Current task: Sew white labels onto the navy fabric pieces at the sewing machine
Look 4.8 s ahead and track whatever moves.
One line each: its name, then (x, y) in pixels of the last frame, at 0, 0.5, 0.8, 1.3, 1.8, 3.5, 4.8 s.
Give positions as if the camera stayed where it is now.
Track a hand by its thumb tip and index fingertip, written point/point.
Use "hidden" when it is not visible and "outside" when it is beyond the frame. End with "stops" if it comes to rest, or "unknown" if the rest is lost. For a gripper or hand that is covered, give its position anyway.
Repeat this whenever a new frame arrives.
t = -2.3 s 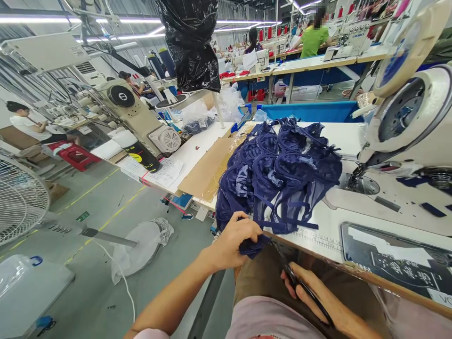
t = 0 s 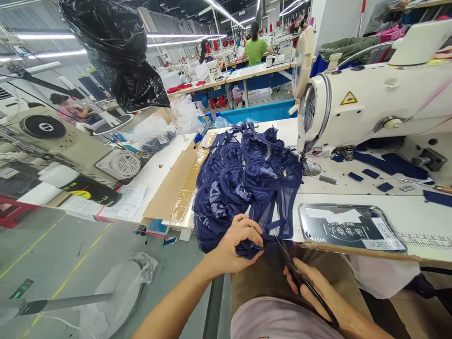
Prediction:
black-handled scissors: (295, 272) (281, 224) (273, 199) (264, 168) (216, 178) (241, 145) (255, 267)
pile of navy bra pieces: (247, 188) (245, 190) (244, 191) (240, 184) (233, 175) (215, 175) (210, 179)
left hand: (262, 252)/(258, 249) (273, 263)/(286, 234) (216, 207)/(210, 187) (221, 179)/(216, 162) (230, 174)/(223, 152) (186, 161)/(190, 157) (223, 227)/(233, 216)

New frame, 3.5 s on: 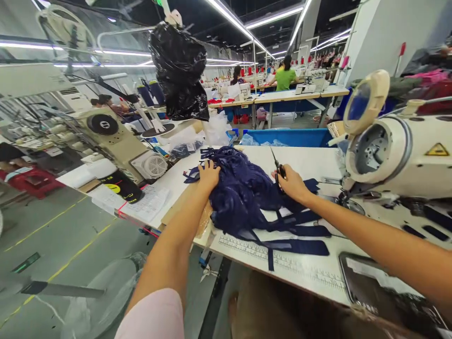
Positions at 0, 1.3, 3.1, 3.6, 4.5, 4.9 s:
black-handled scissors: (278, 168) (296, 327) hidden (302, 278) (295, 268) (295, 270)
pile of navy bra pieces: (244, 193) (251, 202) (262, 193) (257, 195) (246, 193) (244, 193)
left hand: (216, 172)/(220, 169) (262, 264)/(271, 250) (300, 226)/(304, 228) (286, 225)/(283, 222) (270, 228)/(276, 224) (269, 230)/(275, 226)
right hand: (273, 175)/(276, 176) outside unknown

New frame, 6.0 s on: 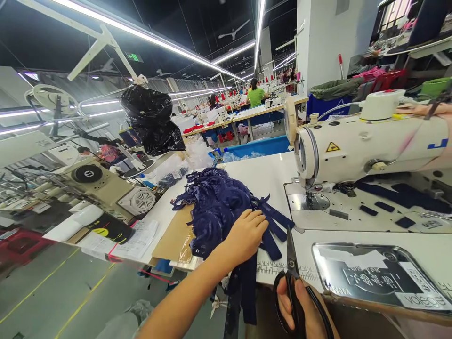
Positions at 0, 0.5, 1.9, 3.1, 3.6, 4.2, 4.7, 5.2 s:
black-handled scissors: (293, 278) hidden (281, 269) (274, 277) (321, 257) (393, 226) stops
pile of navy bra pieces: (220, 209) (220, 209) (209, 220) stops
left hand: (262, 233)/(268, 232) (270, 236)/(270, 222) (245, 210)/(244, 225) (244, 210)/(251, 222) (243, 210)/(249, 220) (259, 223)/(260, 200) (260, 221)/(263, 221) (258, 222)/(262, 225)

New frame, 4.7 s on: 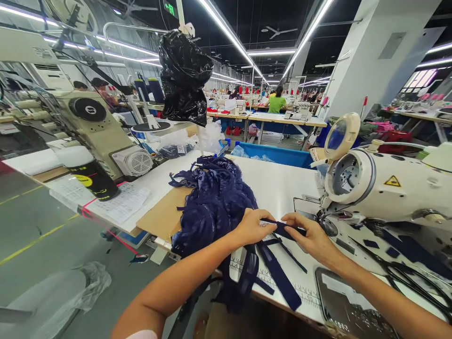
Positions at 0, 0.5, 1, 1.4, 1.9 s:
right hand: (286, 227)/(282, 226) (286, 233)/(275, 228) stops

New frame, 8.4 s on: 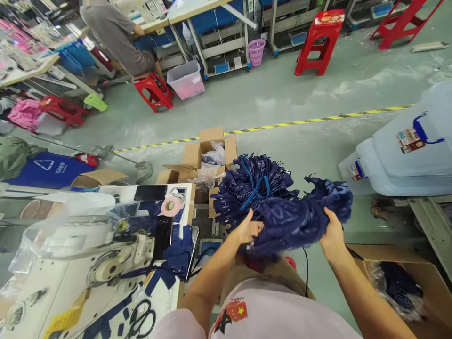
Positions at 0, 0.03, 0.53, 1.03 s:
pile of navy bra pieces: (297, 220) (296, 215) (297, 210) (279, 208)
left hand: (252, 206)/(268, 231) (252, 203)/(268, 227) (277, 239)/(277, 236) (253, 229)/(256, 229)
right hand: (322, 208)/(319, 204) (322, 204)/(318, 200) (310, 196)/(309, 194) (290, 201)/(289, 198)

